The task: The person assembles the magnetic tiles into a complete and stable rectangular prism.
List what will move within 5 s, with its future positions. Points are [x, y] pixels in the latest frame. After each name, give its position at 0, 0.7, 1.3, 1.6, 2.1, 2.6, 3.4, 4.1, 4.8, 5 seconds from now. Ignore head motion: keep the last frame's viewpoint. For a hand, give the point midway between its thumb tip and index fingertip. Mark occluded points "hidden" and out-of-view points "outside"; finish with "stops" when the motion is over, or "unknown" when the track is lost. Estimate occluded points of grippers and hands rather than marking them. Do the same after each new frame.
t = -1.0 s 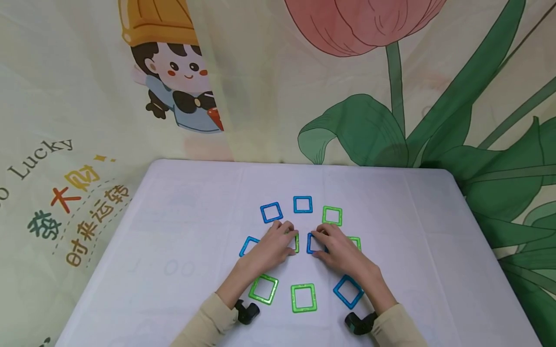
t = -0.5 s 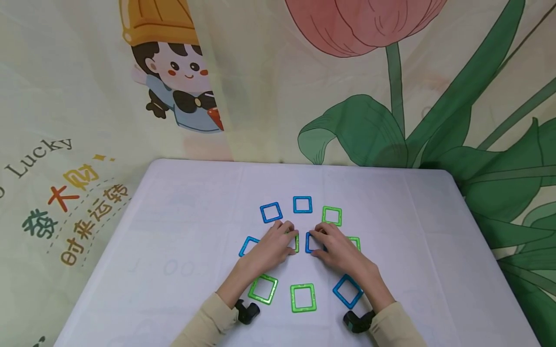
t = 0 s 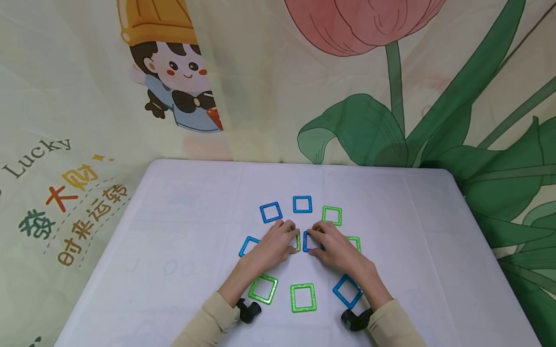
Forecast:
blue square magnetic tile: [251, 248] [251, 248] [251, 248] [253, 248] [251, 249] [253, 249] [258, 246] [269, 240] [277, 236] [278, 236]
left hand: [284, 238] [286, 237] [273, 239] [252, 248] [242, 248] [244, 248] [252, 244] [261, 238] [267, 235] [267, 234]

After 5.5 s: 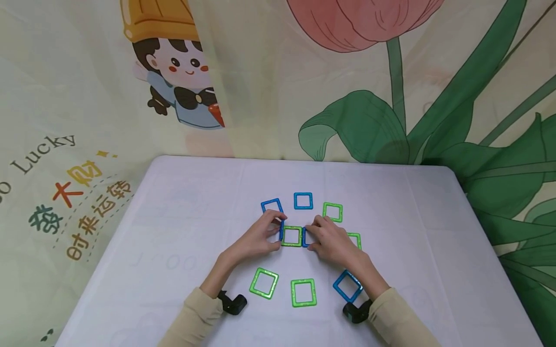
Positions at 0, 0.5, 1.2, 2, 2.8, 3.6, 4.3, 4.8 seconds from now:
green square magnetic tile: [303, 293] [303, 293] [303, 293] [303, 293] [303, 293] [304, 287] [301, 267] [298, 255]
right hand: [291, 235] [291, 234] [291, 234] [293, 243] [287, 275] [288, 274] [284, 258] [281, 250]

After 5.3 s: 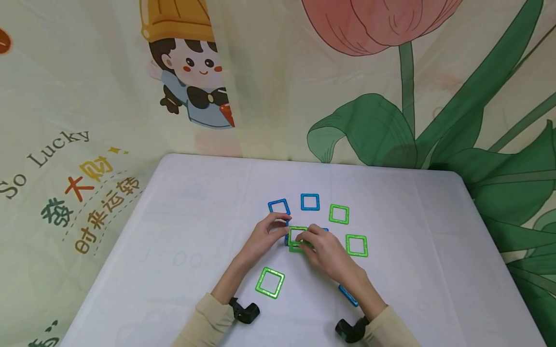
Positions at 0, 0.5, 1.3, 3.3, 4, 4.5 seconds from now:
blue square magnetic tile: [352, 292] [352, 292] [352, 292] [357, 289] [353, 275] [344, 265]
right hand: [283, 243] [281, 241] [294, 243] [342, 276] [335, 261] [325, 256]

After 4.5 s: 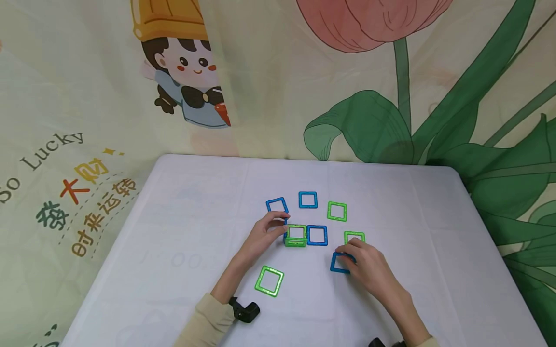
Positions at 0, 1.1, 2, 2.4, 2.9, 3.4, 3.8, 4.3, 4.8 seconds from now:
blue square magnetic tile: [342, 262] [327, 247] [319, 243] stops
right hand: [324, 254] [308, 243] [301, 239] [300, 240] [300, 238] [308, 239] [300, 249] [276, 268] [259, 277]

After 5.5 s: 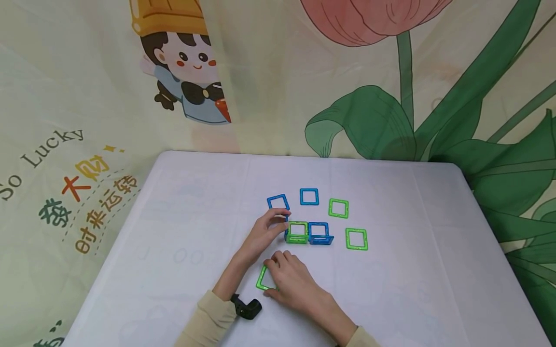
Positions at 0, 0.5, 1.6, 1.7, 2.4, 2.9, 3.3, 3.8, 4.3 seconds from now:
green square magnetic tile: [270, 278] [278, 278] [308, 269] [310, 267] [334, 252] [340, 235] [337, 232] [333, 230] [332, 228]
right hand: [252, 275] [259, 275] [292, 268] [296, 266] [320, 252] [325, 234] [323, 231] [317, 230] [316, 228]

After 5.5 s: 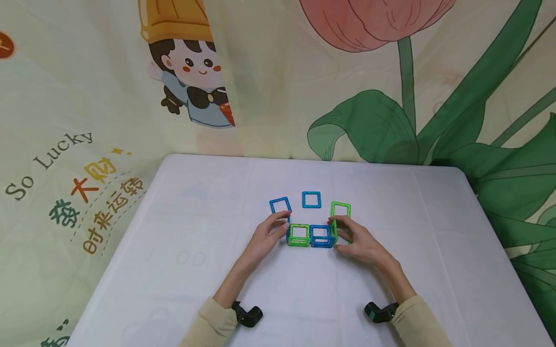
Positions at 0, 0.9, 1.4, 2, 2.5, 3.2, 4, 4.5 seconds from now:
blue square magnetic tile: [321, 234] [319, 237] [313, 247] [297, 256] stops
blue square magnetic tile: [288, 228] [289, 226] [291, 220] [297, 220] stops
green square magnetic tile: [299, 242] [297, 242] [289, 238] stops
blue square magnetic tile: [322, 243] [318, 247] [305, 256] [286, 256] stops
green square magnetic tile: [334, 232] [333, 238] [321, 257] [297, 268] stops
right hand: [316, 232] [315, 237] [311, 253] [297, 265] [296, 263] [318, 247] [339, 242] [340, 240]

